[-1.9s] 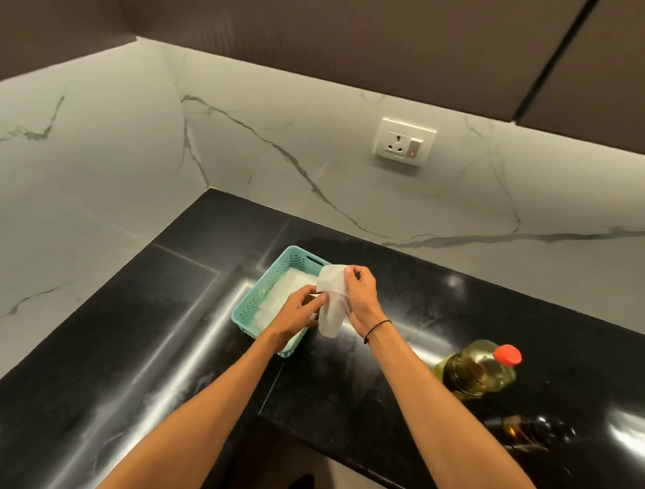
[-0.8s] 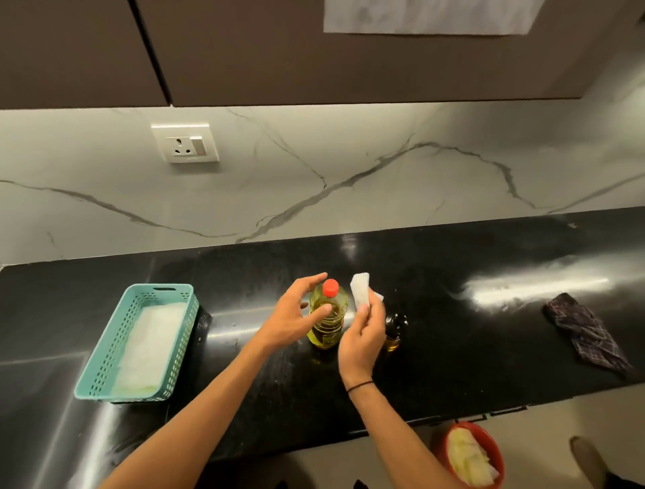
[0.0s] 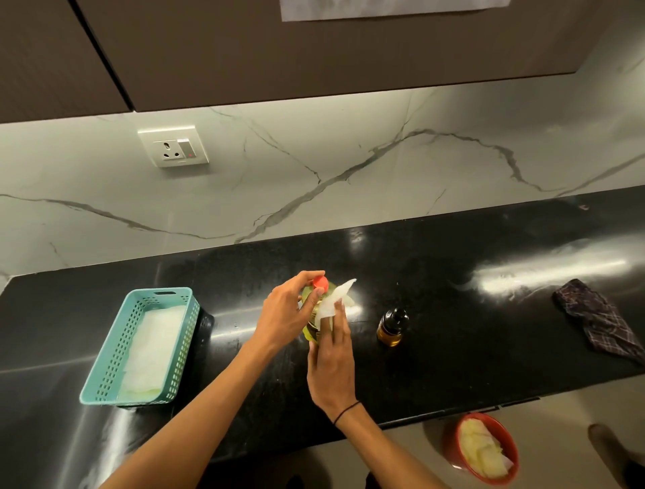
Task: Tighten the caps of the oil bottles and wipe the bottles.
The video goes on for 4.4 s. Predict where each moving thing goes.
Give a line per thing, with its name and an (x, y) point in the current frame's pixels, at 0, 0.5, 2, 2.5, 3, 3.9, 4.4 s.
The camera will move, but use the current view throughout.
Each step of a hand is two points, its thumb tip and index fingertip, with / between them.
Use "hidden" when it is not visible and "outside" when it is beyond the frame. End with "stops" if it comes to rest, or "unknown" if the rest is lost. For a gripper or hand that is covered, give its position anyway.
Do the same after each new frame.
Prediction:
white paper tissue: (336, 299) (330, 307) (318, 314) (311, 301) (304, 289) hidden hidden
large oil bottle with red cap: (319, 310) (315, 320) (307, 316) (305, 327) (306, 327) (316, 331) (317, 342)
left hand: (323, 290)/(322, 274) (326, 297)/(309, 292) (319, 302)/(310, 292) (305, 308)/(311, 296) (310, 348)/(280, 293) (323, 359)/(301, 328) (344, 371)/(310, 338)
right hand: (313, 342)/(327, 309) (329, 315)/(332, 302) (292, 312)/(312, 289) (309, 287)/(290, 299) (295, 286)/(296, 307) (308, 297)/(310, 307) (327, 321)/(322, 333)

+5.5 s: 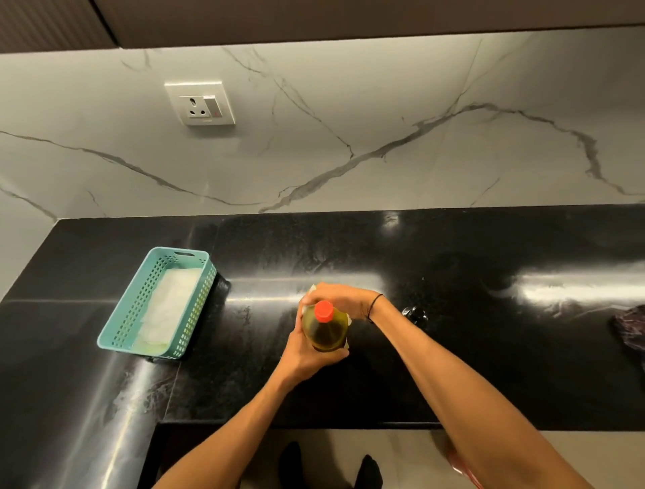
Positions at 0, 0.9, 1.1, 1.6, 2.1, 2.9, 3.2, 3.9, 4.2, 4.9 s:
white paper tissue: (311, 291) (334, 326) (339, 333) hidden hidden hidden (338, 337) (358, 322) (345, 307) (339, 327)
large oil bottle with red cap: (326, 327) (317, 326) (310, 328) (298, 326) (304, 315) (295, 264) (313, 244) (331, 230) stops
left hand: (348, 357)/(322, 317) (335, 347)/(315, 298) (322, 349)/(312, 296) (317, 339)/(303, 294) (314, 329)/(306, 274) (313, 269)/(289, 232) (328, 244)/(304, 214) (347, 236)/(329, 202) (297, 249)/(278, 224) (264, 334)/(262, 323)
right hand: (306, 303)/(303, 322) (333, 319)/(317, 324) (336, 314)/(323, 326) (321, 315)/(301, 322) (332, 310)/(307, 312) (338, 337)/(341, 319) (331, 362)/(332, 345) (359, 341)/(360, 327) (354, 320)/(348, 305) (354, 334)/(346, 332)

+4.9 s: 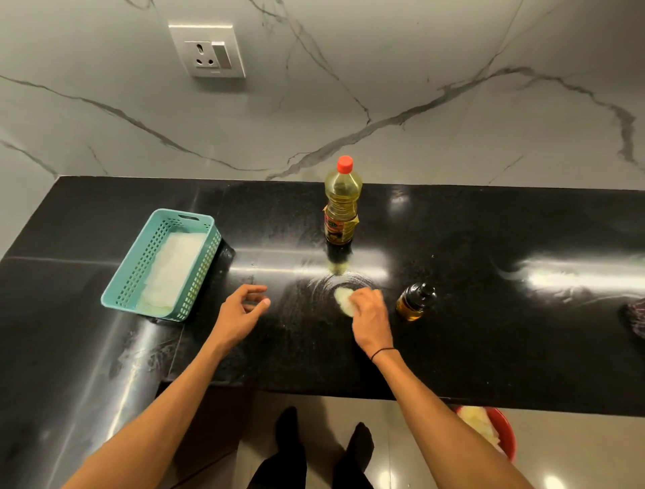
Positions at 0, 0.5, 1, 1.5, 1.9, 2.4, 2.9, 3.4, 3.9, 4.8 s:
white paper tissue: (345, 299) (291, 286) (351, 266) (291, 295) (335, 302) (352, 334) (448, 292) (430, 294) (429, 295) (410, 320)
left hand: (268, 302)/(267, 291) (266, 292)/(266, 282) (266, 287)/(269, 277) (262, 286)/(265, 275) (276, 283)/(279, 273) (296, 286)/(299, 273) (426, 340)/(411, 286) (431, 318)/(418, 294) (423, 321)/(420, 291) (412, 318)/(403, 300)
right hand: (359, 307)/(351, 305) (303, 301)/(293, 288) (358, 290)/(355, 278) (304, 322)/(296, 309) (349, 325)/(341, 313) (359, 340)/(355, 339) (453, 303)/(452, 290) (435, 301)/(431, 291) (436, 299)/(432, 290) (416, 321)/(412, 322)

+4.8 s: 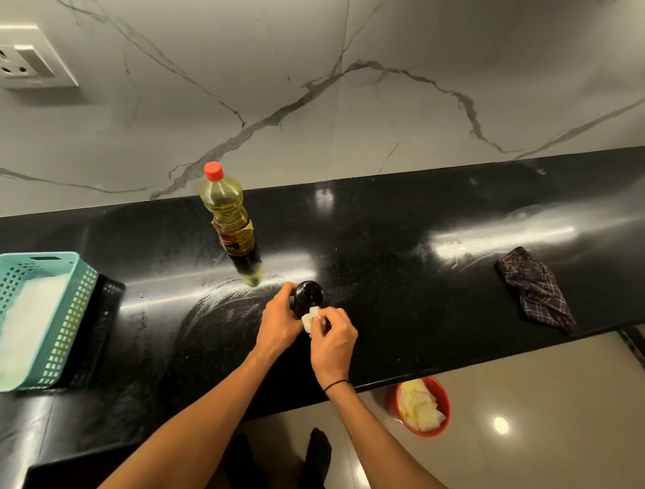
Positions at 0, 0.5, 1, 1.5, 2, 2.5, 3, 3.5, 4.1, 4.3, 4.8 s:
white paper tissue: (312, 319) (332, 288) (311, 304) (320, 294) (298, 304) (294, 299) (322, 284) (319, 284) (326, 306) (323, 307) (318, 306)
left hand: (317, 315)/(306, 300) (317, 321)/(311, 291) (318, 314)/(301, 291) (314, 313)/(303, 291) (309, 304)/(304, 299) (310, 299)/(306, 293) (321, 315)/(304, 295) (320, 319)/(305, 293) (311, 324)/(302, 293) stops
right hand: (319, 318)/(314, 321) (340, 301)/(339, 282) (314, 311)/(312, 301) (318, 304)/(316, 295) (298, 312)/(297, 304) (297, 312)/(293, 309) (325, 288)/(320, 282) (323, 293)/(318, 289) (324, 310)/(324, 308) (325, 313)/(327, 302) (321, 309)/(316, 312)

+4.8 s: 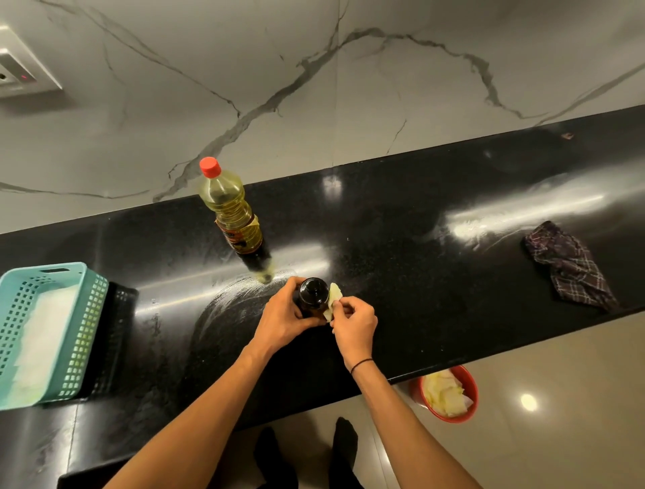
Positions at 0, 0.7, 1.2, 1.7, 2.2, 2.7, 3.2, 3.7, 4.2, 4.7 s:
white paper tissue: (333, 300) (323, 308) (324, 311) (314, 310) (327, 317) (337, 279) (320, 299) (295, 296) (295, 294) (294, 291)
small oil bottle with black cap: (312, 296) (306, 292) (299, 292) (294, 292) (295, 291) (268, 272) (253, 267) (266, 263) (268, 269) (254, 266)
left hand: (327, 324)/(314, 286) (320, 317)/(308, 282) (315, 316)/(303, 278) (302, 309)/(301, 269) (311, 311)/(307, 274) (289, 286)/(275, 256) (275, 281)/(260, 249) (286, 278)/(269, 248) (291, 284)/(276, 253) (282, 280)/(267, 247)
right hand: (336, 303)/(331, 306) (325, 305)/(325, 305) (329, 305)/(329, 306) (318, 305)/(319, 306) (332, 312)/(331, 312) (339, 289)/(341, 281) (331, 309)/(325, 300) (300, 306)/(298, 293) (292, 273)/(288, 271) (300, 283)/(294, 278)

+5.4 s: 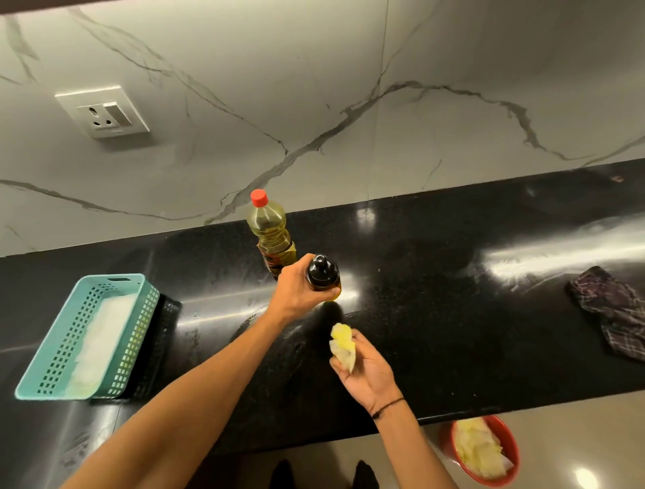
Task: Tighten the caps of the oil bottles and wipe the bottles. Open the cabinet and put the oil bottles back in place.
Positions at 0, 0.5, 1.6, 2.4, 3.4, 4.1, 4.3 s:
white paper tissue: (343, 346) (366, 328) (410, 367) (571, 460) hidden hidden hidden
small oil bottle with black cap: (324, 276) (329, 258) (406, 312) stops
left hand: (338, 293)/(326, 268) (345, 273)/(328, 252) (407, 381)/(407, 352) (476, 387)/(482, 360) (455, 337)/(454, 325) (273, 235)/(267, 228) (234, 152)/(230, 137)
right hand: (345, 338)/(340, 332) (369, 323)/(370, 319) (412, 365)/(402, 358) (579, 470)/(582, 474) (546, 466)/(557, 469) (346, 269)/(344, 275) (341, 151)/(336, 159)

